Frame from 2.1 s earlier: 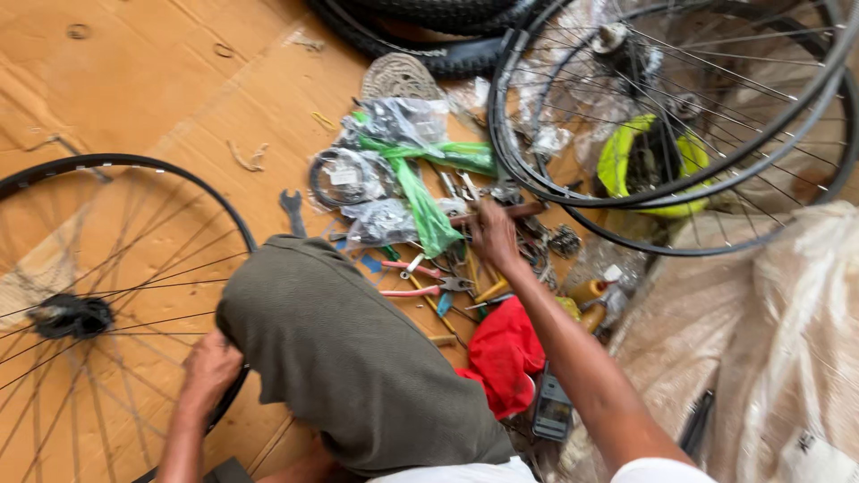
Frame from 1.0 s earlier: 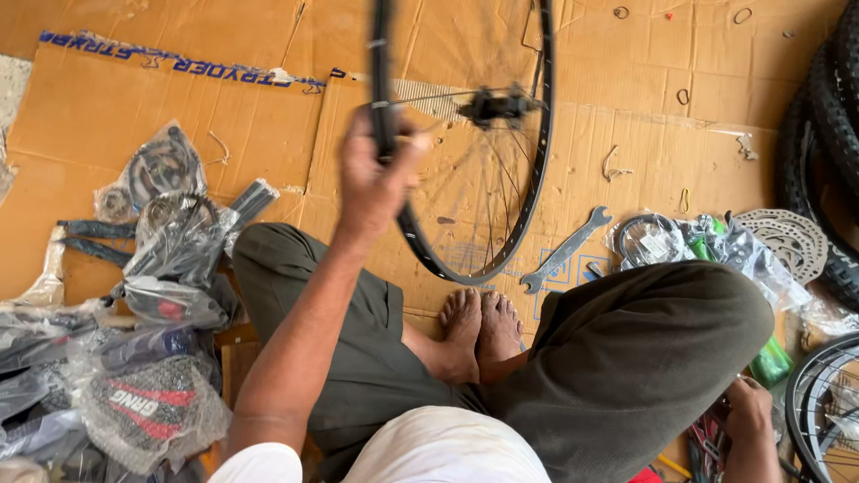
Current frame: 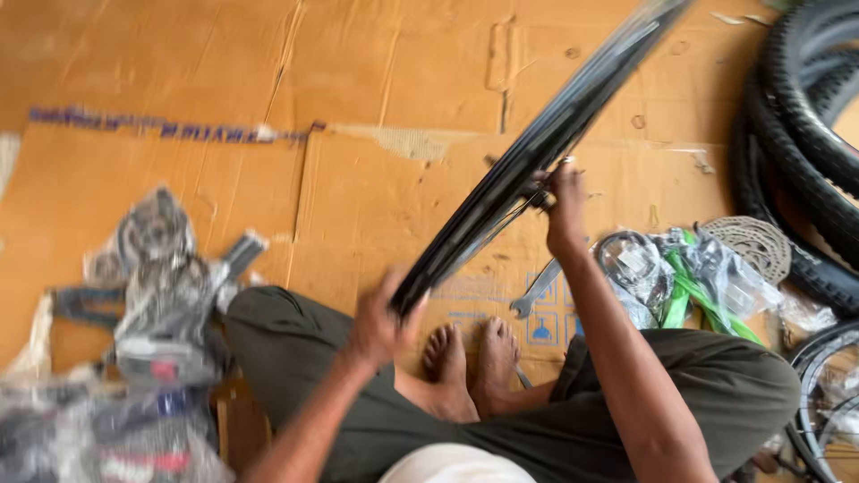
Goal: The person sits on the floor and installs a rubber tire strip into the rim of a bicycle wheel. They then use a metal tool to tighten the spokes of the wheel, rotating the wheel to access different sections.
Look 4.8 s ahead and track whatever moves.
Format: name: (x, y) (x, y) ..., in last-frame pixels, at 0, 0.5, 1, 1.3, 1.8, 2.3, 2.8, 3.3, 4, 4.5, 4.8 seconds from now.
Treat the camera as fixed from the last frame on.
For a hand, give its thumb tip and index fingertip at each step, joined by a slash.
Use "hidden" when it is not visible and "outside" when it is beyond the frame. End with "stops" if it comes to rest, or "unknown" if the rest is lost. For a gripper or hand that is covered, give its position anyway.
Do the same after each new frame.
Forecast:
black spoked bicycle wheel without tire: (533, 168) (502, 116) (475, 148) (464, 163) (493, 166) (498, 161) (502, 170) (504, 174) (504, 178) (511, 179) (512, 176)
round silver spoke wrench: (568, 164) (549, 182) (491, 187) (460, 204) (408, 223) (378, 232) (378, 236) (377, 236) (375, 237) (378, 242) (389, 227)
left hand: (429, 286)/(417, 249) (436, 198)/(447, 166) (426, 224)/(415, 162) (392, 196)/(403, 150) (373, 212)/(383, 165) (350, 224)/(362, 182) (350, 224)/(363, 181) (346, 227)/(362, 183) (342, 229)/(361, 191) (350, 231)/(368, 193) (346, 239)/(351, 215)
right hand: (569, 165)/(555, 160) (569, 171)/(545, 176) (483, 208)/(502, 182) (450, 219)/(476, 177) (419, 240)/(409, 200) (389, 234)/(380, 211) (385, 244)/(379, 215) (381, 269)/(392, 230) (381, 267)/(391, 232) (381, 251)/(387, 224) (382, 262)/(391, 230)

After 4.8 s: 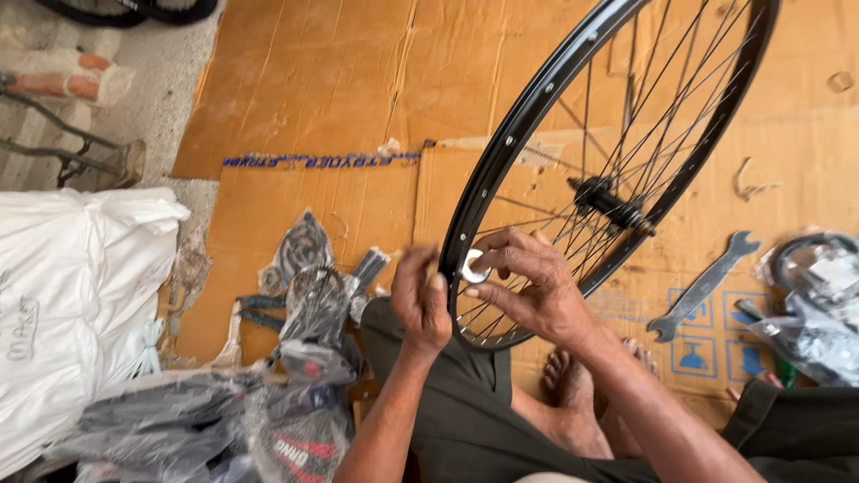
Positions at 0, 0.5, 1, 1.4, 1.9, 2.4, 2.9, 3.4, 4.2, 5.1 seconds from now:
black spoked bicycle wheel without tire: (611, 196) (595, 193) (606, 201) (609, 213) (615, 214) (614, 217) (618, 202) (611, 197) (614, 199) (614, 205)
round silver spoke wrench: (474, 266) (463, 273) (454, 279) (449, 283) (446, 283) (447, 282) (469, 273) (466, 290) (468, 295) (470, 298)
left hand: (435, 279)/(442, 255) (436, 269)/(449, 250) (428, 279)/(436, 241) (424, 280)/(423, 230) (421, 276)/(418, 220) (421, 282)/(419, 219) (434, 278)/(445, 273) (440, 277)/(453, 263) (436, 279)/(454, 258) (440, 282)/(463, 259)
right hand: (468, 300)/(476, 268) (466, 293)/(462, 261) (463, 309)/(467, 275) (453, 309)/(456, 276) (453, 296)/(452, 264) (454, 308)/(458, 271) (470, 276)/(474, 260) (471, 301)/(466, 283) (476, 319)/(478, 290) (473, 307)/(481, 282)

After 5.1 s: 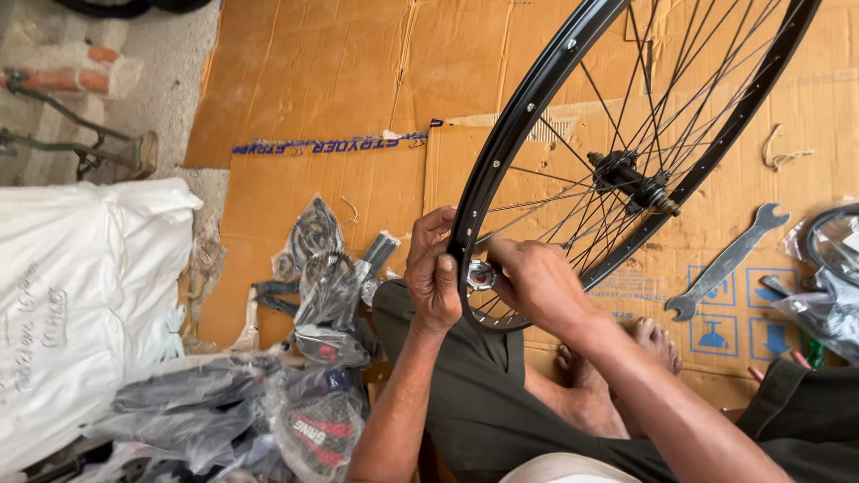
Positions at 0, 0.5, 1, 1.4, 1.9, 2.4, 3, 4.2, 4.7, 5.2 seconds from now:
black spoked bicycle wheel without tire: (629, 172) (634, 174) (645, 173) (648, 172) (638, 176) (648, 178) (652, 187) (651, 198) (651, 191) (654, 191)
round silver spoke wrench: (481, 275) (477, 276) (486, 273) (485, 276) (500, 243) (487, 268) (477, 268) (472, 279) stops
left hand: (448, 259)/(472, 235) (449, 260)/(473, 237) (453, 261)/(477, 238) (454, 260)/(477, 235) (454, 267)/(468, 253) (456, 263)/(473, 238) (447, 264)/(460, 226) (441, 267)/(447, 221) stops
right hand: (484, 284)/(492, 259) (488, 298)/(488, 270) (490, 290)/(498, 263) (493, 287)/(498, 261) (501, 261)/(504, 236) (487, 276)/(486, 251) (480, 279)/(483, 247) (472, 286)/(476, 252) (472, 294)/(475, 269) (465, 288)/(473, 268)

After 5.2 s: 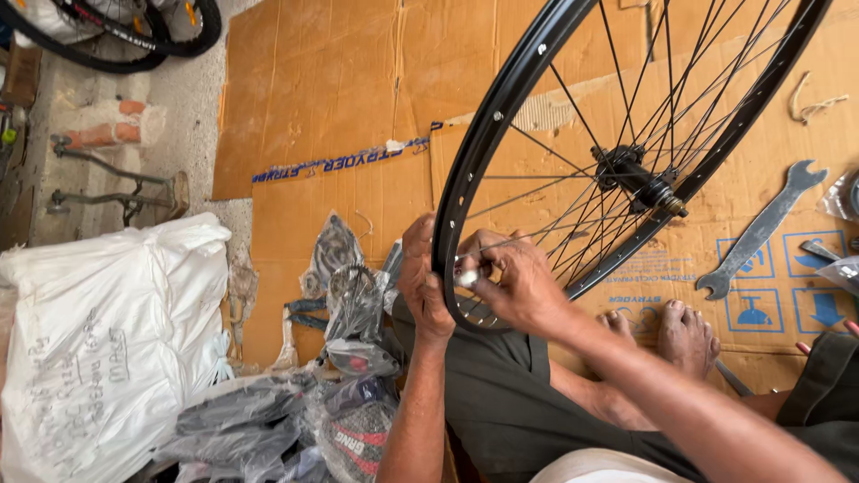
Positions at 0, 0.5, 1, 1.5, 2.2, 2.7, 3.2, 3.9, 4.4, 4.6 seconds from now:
black spoked bicycle wheel without tire: (636, 170) (637, 172) (640, 160) (627, 149) (629, 155) (625, 157) (626, 156) (625, 157) (617, 158) (625, 151)
round silver spoke wrench: (468, 275) (467, 281) (471, 266) (493, 257) (486, 263) (476, 264) (477, 267) (480, 264) (475, 263) (487, 245)
left hand: (428, 270)/(434, 220) (433, 275)/(437, 223) (441, 282)/(445, 246) (447, 258)/(458, 230) (443, 258)/(462, 224) (438, 260)/(460, 223) (437, 258)/(458, 222) (440, 259)/(459, 223) (439, 260)/(454, 224) (450, 267)/(463, 246)
right hand: (458, 290)/(465, 269) (471, 298)/(471, 267) (473, 288)/(483, 273) (495, 275)/(499, 242) (494, 268)/(492, 242) (491, 293)/(491, 261) (484, 276)/(489, 243) (483, 276)/(492, 249) (487, 286)/(484, 253) (495, 268)/(499, 246)

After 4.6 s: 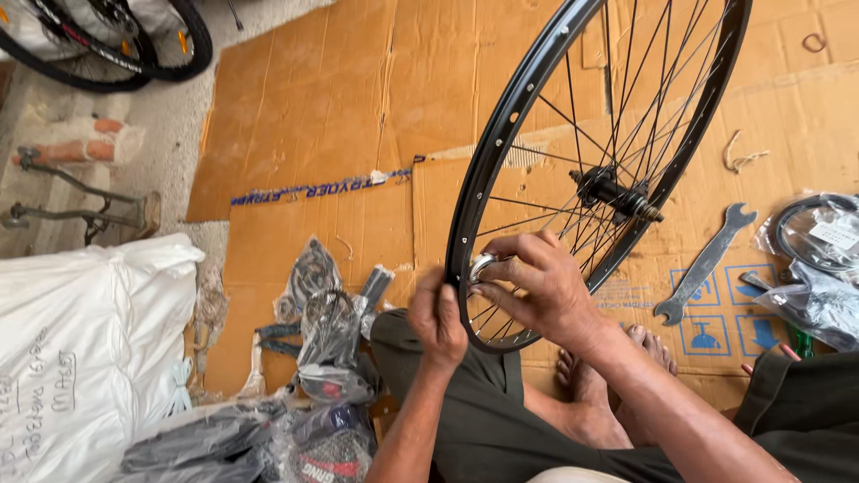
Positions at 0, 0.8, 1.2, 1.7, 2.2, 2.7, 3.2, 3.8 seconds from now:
black spoked bicycle wheel without tire: (607, 185) (613, 199) (618, 208) (622, 209) (620, 208) (622, 200) (620, 191) (624, 191)
round silver spoke wrench: (482, 267) (464, 290) (461, 292) (460, 290) (457, 289) (462, 284) (508, 250) (478, 290)
left hand: (445, 288)/(458, 269) (434, 283)/(435, 238) (432, 283)/(431, 235) (429, 280)/(425, 231) (429, 278)/(423, 229) (433, 280)/(428, 230) (439, 279)/(451, 278) (446, 281)/(466, 256)
right hand: (489, 289)/(493, 268) (477, 309)/(476, 284) (472, 318)/(472, 281) (466, 298)/(465, 270) (465, 311)/(471, 283) (469, 300)/(470, 273) (493, 279)/(509, 256) (486, 309)/(481, 271)

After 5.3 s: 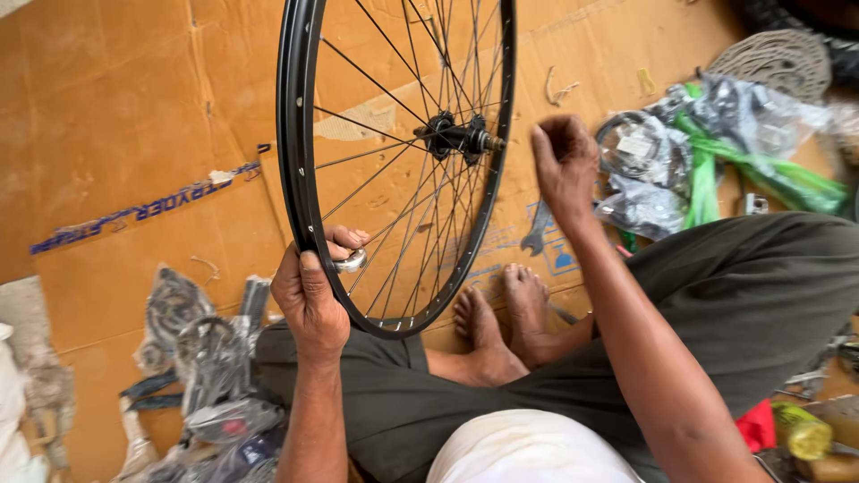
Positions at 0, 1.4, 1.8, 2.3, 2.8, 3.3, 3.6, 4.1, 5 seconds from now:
black spoked bicycle wheel without tire: (427, 134) (433, 137) (424, 135) (417, 138) (417, 173) (412, 175) (415, 179) (415, 169) (441, 171)
round silver spoke wrench: (350, 259) (362, 300) (367, 310) (344, 308) (297, 303) (291, 307) (290, 308) (286, 307) (379, 220)
flat double open-ended steel spanner: (540, 225) (644, 74) (576, 22) (583, 80) (568, 113) stops
left hand: (309, 258)/(343, 258) (323, 306)/(357, 297) (335, 319)/(360, 304) (300, 318)/(333, 304) (265, 318)/(288, 302) (249, 310)/(277, 303) (246, 314)/(275, 311) (251, 297)/(280, 300) (340, 221)/(350, 195)
right hand: (535, 149)/(547, 144) (626, 98)/(642, 90) (586, 50)/(587, 38) (573, 103)/(585, 86) (574, 61)/(573, 59) (584, 66)/(583, 55) (582, 65)/(573, 63) (583, 52)/(597, 34) (387, 245)/(398, 223)

